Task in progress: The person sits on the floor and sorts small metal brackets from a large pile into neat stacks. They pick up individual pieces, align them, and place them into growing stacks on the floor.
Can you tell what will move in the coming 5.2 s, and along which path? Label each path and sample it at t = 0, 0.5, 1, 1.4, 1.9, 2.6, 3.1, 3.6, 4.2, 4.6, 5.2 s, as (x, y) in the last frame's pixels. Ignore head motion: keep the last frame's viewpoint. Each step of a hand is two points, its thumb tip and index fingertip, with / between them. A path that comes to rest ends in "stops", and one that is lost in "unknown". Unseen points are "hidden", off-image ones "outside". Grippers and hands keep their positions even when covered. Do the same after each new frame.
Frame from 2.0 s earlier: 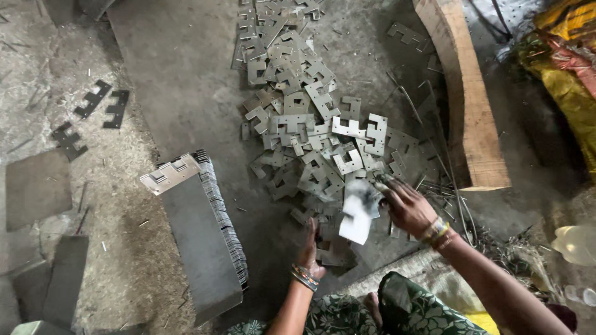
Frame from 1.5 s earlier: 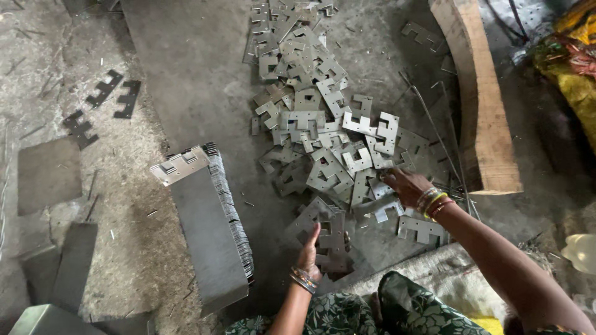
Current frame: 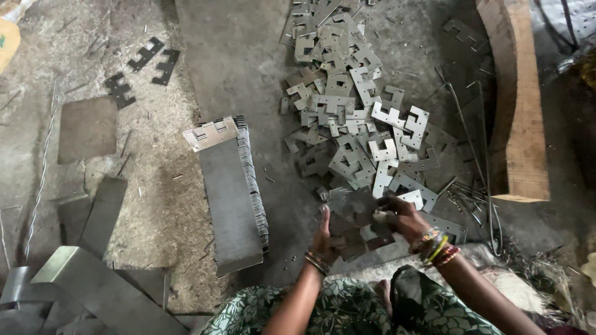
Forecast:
stack of E-shaped metal brackets: (352, 233) (338, 230) (345, 234) (350, 233) (343, 233) (346, 235) (346, 234) (334, 229) (334, 230) (339, 234) (346, 223)
pale E-shaped metal bracket: hidden (395, 205) (395, 205) (392, 205) (344, 233) hidden hidden hidden hidden hidden hidden
left hand: (323, 207)/(344, 213) (317, 215)/(323, 205) (337, 218)/(355, 224) (332, 216)/(345, 217) (314, 210)/(349, 215) (319, 211)/(356, 222) (321, 212)/(354, 217) (312, 214)/(313, 211) (309, 216)/(329, 213) (329, 231)/(340, 229) (333, 209)/(346, 208)
right hand: (379, 212)/(374, 193) (425, 224)/(427, 205) (430, 223)/(430, 217) (411, 211)/(408, 196) (406, 207)/(402, 206) (414, 209)/(422, 184) (400, 202)/(402, 197) (382, 195)/(398, 185) (377, 192)/(380, 178) (415, 147)/(427, 146) (392, 163)/(390, 153)

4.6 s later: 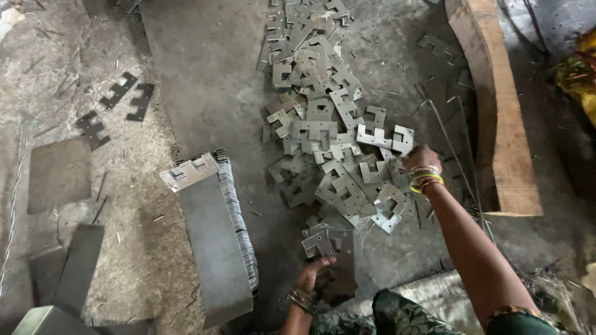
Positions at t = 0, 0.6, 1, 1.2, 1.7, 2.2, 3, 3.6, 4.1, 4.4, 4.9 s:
stack of E-shaped metal brackets: (333, 261) (340, 248) (333, 247) (331, 243) (332, 242) (336, 241) (328, 248) (325, 250) stops
shiny notched metal bracket: (374, 172) (374, 172) (374, 172) (374, 172) (390, 152) (359, 191) hidden hidden hidden hidden hidden
dull E-shaped metal bracket: hidden hidden hidden hidden hidden hidden hidden (391, 178) (413, 180) (407, 183) (478, 57)
left hand: (322, 259)/(334, 255) (325, 234)/(338, 231) (328, 241)/(340, 241) (327, 241)/(339, 240) (312, 233)/(326, 226) (320, 234)/(337, 234) (303, 231)/(321, 224) (316, 239)/(324, 234) (306, 239)/(310, 234) (302, 241)/(316, 237) (302, 243)/(318, 239)
right hand: (403, 165)/(414, 163) (381, 186)/(378, 177) (382, 155)/(375, 137) (387, 147)/(383, 139) (390, 164)/(399, 158) (388, 182)/(384, 171) (370, 198)/(370, 178) (402, 183)/(401, 179) (433, 177)/(428, 175) (431, 180)/(422, 171) (469, 114)/(470, 109)

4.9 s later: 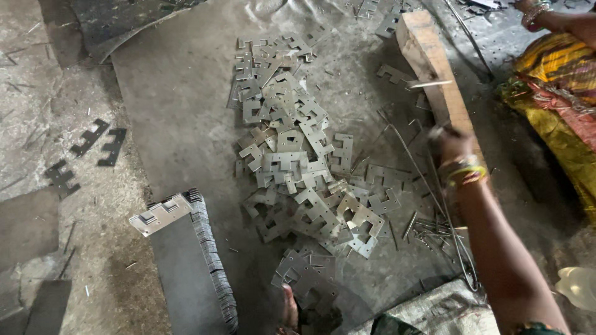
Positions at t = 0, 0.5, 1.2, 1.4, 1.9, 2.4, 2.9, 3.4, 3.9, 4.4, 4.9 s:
stack of E-shaped metal brackets: (309, 285) (310, 287) (319, 283) (318, 281) (310, 288) (290, 290) (225, 291) (214, 301) (201, 316) (203, 318) (181, 292)
dull E-shaped metal bracket: (428, 84) (404, 101) stops
left hand: (285, 275)/(302, 269) (285, 278)/(303, 271) (289, 270)/(311, 261) (290, 272)/(314, 263) (297, 276)/(316, 265) (290, 274)/(294, 258) (231, 304)/(223, 265) (228, 309)/(208, 277) (149, 316)/(173, 284) (158, 307)/(188, 283) (198, 302)/(155, 299)
right hand: (429, 135)/(429, 131) (394, 178)/(390, 162) (359, 228)/(348, 223) (360, 227)/(357, 205) (355, 229)/(346, 219) (321, 259)/(306, 235) (242, 294)/(240, 243) (230, 307)/(217, 271) (233, 305)/(222, 270) (231, 323)/(214, 284) (216, 275)/(200, 246)

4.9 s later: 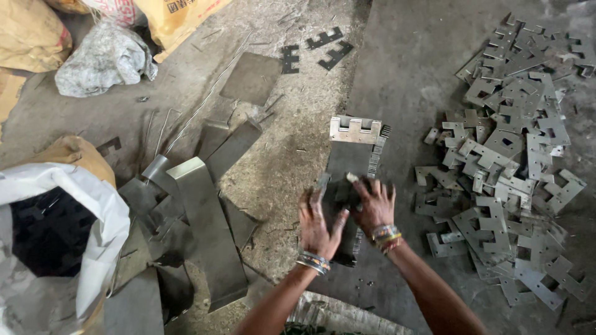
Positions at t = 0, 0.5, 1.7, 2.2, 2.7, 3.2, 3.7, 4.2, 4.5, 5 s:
stack of E-shaped metal brackets: (345, 195) (359, 136) (353, 137) stops
stack of E-shaped metal brackets: hidden hidden hidden hidden (419, 243) (414, 254) (410, 259) (414, 263) (418, 264) (411, 265)
left hand: (346, 212)/(319, 186) (367, 234)/(339, 183) (393, 175)/(388, 173) (426, 260)/(425, 262) (402, 221)/(421, 230) (406, 233)/(420, 237) (409, 244)/(410, 237) (402, 236)/(408, 240) (407, 231)/(431, 249) (410, 244)/(418, 253)
right hand: (350, 205)/(356, 174) (359, 155)/(392, 118) (515, 207)/(520, 180) (481, 227)/(510, 209) (460, 250)/(467, 227) (456, 250)/(458, 228) (474, 238)/(467, 223) (502, 250)/(523, 237) (491, 248)/(492, 233) (473, 262)/(482, 233)

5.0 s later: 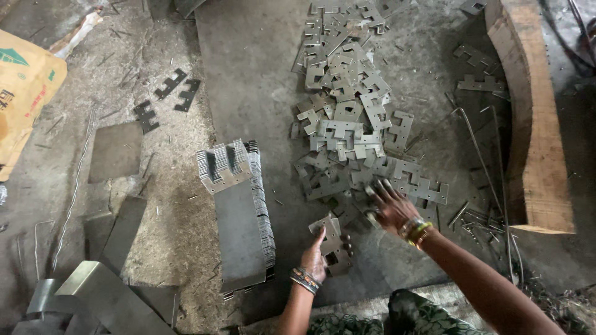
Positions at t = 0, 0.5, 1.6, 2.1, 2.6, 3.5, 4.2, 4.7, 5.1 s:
stack of E-shaped metal brackets: (332, 245) (342, 258) (343, 258) (344, 264) (344, 259) (342, 260) (346, 264) (334, 263) (335, 262)
left hand: (322, 228)/(334, 231) (326, 234)/(348, 242) (332, 241)/(342, 235) (337, 248)/(342, 245) (339, 249)/(339, 242) (341, 247)/(341, 243) (334, 249)/(338, 246) (312, 242)/(324, 239) (310, 241)/(322, 237)
right hand: (375, 216)/(370, 189) (379, 212)/(390, 193) (385, 219)/(383, 198) (385, 219)/(383, 210) (415, 197)/(401, 184) (389, 210)/(369, 199) (369, 228)/(379, 204) (366, 236)/(380, 219) (387, 222)/(403, 208)

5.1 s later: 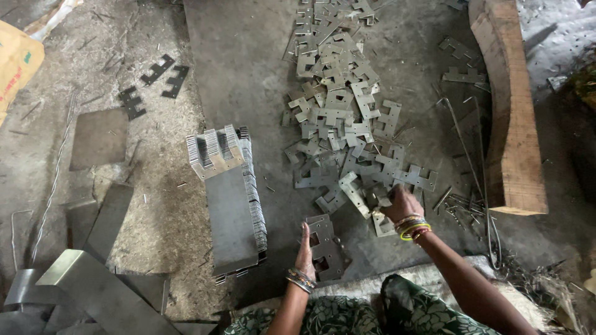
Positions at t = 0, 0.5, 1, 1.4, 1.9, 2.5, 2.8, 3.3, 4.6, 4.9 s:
stack of E-shaped metal brackets: (325, 248) (328, 247) (333, 249) (336, 252) (334, 249) (324, 245) (322, 244) (316, 245) (310, 247) (311, 242)
left hand: (301, 228)/(313, 225) (308, 229)/(320, 228) (313, 230)/(332, 231) (315, 233)/(323, 229) (319, 232)/(328, 232) (312, 232)/(324, 232) (309, 237)/(317, 235) (305, 234)/(315, 233) (291, 234)/(306, 234) (301, 239)/(310, 237)
right hand: (376, 209)/(391, 194) (381, 214)/(398, 198) (373, 217)/(368, 203) (369, 193)/(386, 177) (373, 193)/(387, 175) (356, 211)/(366, 189) (368, 205)/(371, 191) (338, 199)/(330, 185) (332, 200)/(323, 189) (345, 208)/(334, 196)

